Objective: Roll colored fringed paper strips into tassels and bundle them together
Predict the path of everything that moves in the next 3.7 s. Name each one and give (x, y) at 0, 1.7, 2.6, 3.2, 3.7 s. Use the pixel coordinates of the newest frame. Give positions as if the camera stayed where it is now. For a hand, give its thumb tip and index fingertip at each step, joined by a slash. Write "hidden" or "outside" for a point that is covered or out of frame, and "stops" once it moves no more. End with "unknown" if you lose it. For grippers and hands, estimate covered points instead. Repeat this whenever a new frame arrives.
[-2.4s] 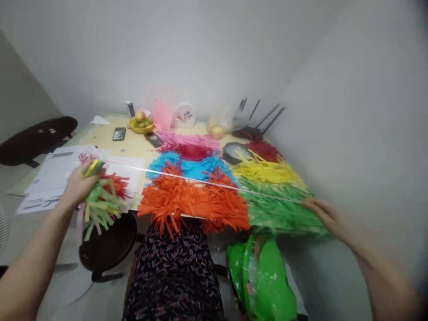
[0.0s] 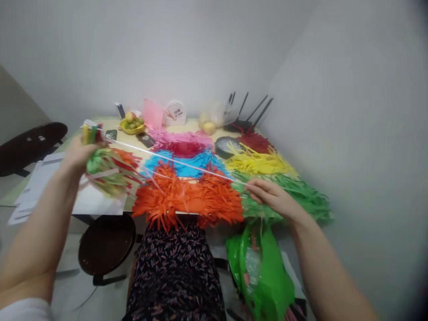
multicolored tassel bundle with white ribbon: (107, 165) (151, 196) (132, 183) (132, 193) (120, 195)
right hand: (246, 187)/(248, 196) (177, 182)/(186, 189) (165, 178)/(168, 181) (131, 189)/(128, 184) (124, 195)/(118, 189)

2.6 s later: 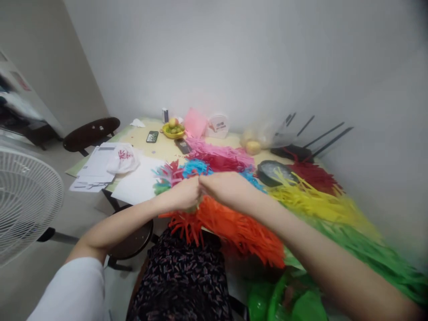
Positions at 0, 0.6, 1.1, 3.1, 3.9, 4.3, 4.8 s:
multicolored tassel bundle with white ribbon: (173, 183) (165, 190) (151, 188) (163, 172) (175, 162) stops
white printed packaging envelope: (98, 163) (98, 163) (98, 163) (102, 164) (120, 164) (152, 161) (176, 211)
right hand: (205, 186)/(207, 190) (167, 187)/(165, 181) (159, 190)/(155, 183) (170, 167)/(176, 155) (156, 168)/(157, 155) (192, 171)/(192, 171) (206, 213)/(202, 213)

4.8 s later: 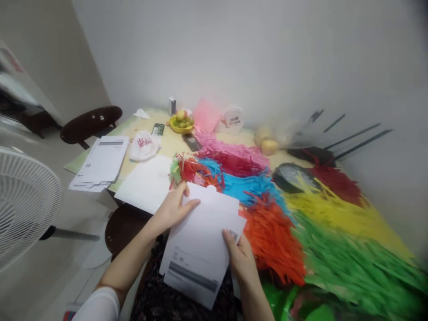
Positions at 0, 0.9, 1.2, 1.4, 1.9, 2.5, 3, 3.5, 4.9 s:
white printed packaging envelope: (203, 241) (225, 228) (224, 238) (221, 234) (213, 208) (224, 217) (219, 231) (220, 234) (211, 260)
left hand: (196, 200)/(186, 198) (206, 205)/(204, 199) (197, 199)/(194, 212) (192, 198)/(184, 213) (187, 192)/(185, 203) (196, 212)/(199, 210) (195, 202)/(189, 200) (193, 203)/(189, 204) (208, 216)/(209, 215)
right hand: (225, 228)/(218, 223) (228, 219)/(229, 220) (246, 214)/(239, 226) (245, 216)/(239, 229) (233, 213)/(227, 223) (242, 203)/(257, 190) (247, 216)/(250, 218) (246, 219)/(250, 222) (224, 226)/(216, 225)

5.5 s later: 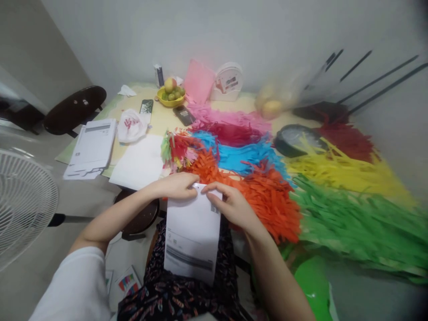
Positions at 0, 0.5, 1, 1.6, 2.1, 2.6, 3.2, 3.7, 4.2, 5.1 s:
white printed packaging envelope: (193, 232) (194, 230) (195, 228) (178, 199) (166, 220) (169, 213) (165, 216) (149, 230) (124, 216) (130, 206)
left hand: (195, 191)/(193, 191) (198, 184)/(203, 181) (128, 113)/(130, 110) (175, 166)/(175, 174) (195, 181)/(188, 183) (180, 187)/(174, 189) (178, 190)/(172, 194) (157, 205)/(157, 212) (132, 198)/(132, 207) (137, 186)/(144, 180)
right hand: (209, 195)/(201, 194) (210, 189)/(206, 189) (213, 190)/(209, 190) (200, 189)/(198, 179) (190, 206)/(194, 183) (200, 205)/(199, 188) (199, 202)/(194, 196) (163, 219)/(168, 225) (148, 184)/(146, 175) (144, 167)/(140, 165)

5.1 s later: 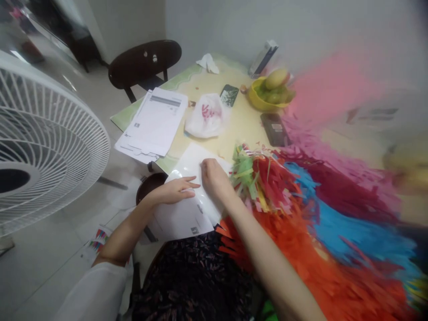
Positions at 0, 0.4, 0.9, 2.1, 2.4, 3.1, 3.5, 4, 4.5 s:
multicolored tassel bundle with white ribbon: (259, 179) (259, 179) (259, 179) (259, 179) (259, 179) (259, 179) (259, 179) (251, 168) (290, 216)
white printed packaging envelope: (178, 214) (180, 217) (181, 215) (183, 205) (209, 222) (236, 268) (216, 190) (204, 177) (203, 176)
left hand: (195, 195)/(200, 188) (196, 194)/(201, 194) (195, 192)/(199, 189) (192, 158)/(189, 165) (196, 165)/(196, 169) (215, 216)/(212, 208) (150, 166)/(152, 157) (212, 212)/(216, 197) (207, 205)/(215, 197)
right hand: (206, 170)/(200, 165) (196, 164)/(190, 161) (202, 158)/(195, 151) (249, 159)/(265, 150) (252, 205)/(271, 190) (256, 228)/(280, 212) (227, 225)/(231, 190) (251, 174)/(245, 159) (296, 232)/(289, 203)

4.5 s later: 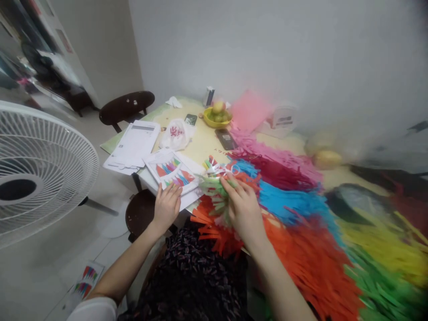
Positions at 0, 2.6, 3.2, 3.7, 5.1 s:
white printed packaging envelope: (173, 176) (213, 209) (246, 205) (239, 217) (234, 252)
left hand: (178, 198)/(184, 191) (178, 189)/(180, 175) (201, 229)/(197, 204) (226, 234)/(217, 217) (215, 216)/(220, 210)
right hand: (231, 198)/(219, 177) (213, 215)/(201, 200) (238, 224)/(242, 212) (241, 237)/(243, 224) (268, 247)/(269, 243)

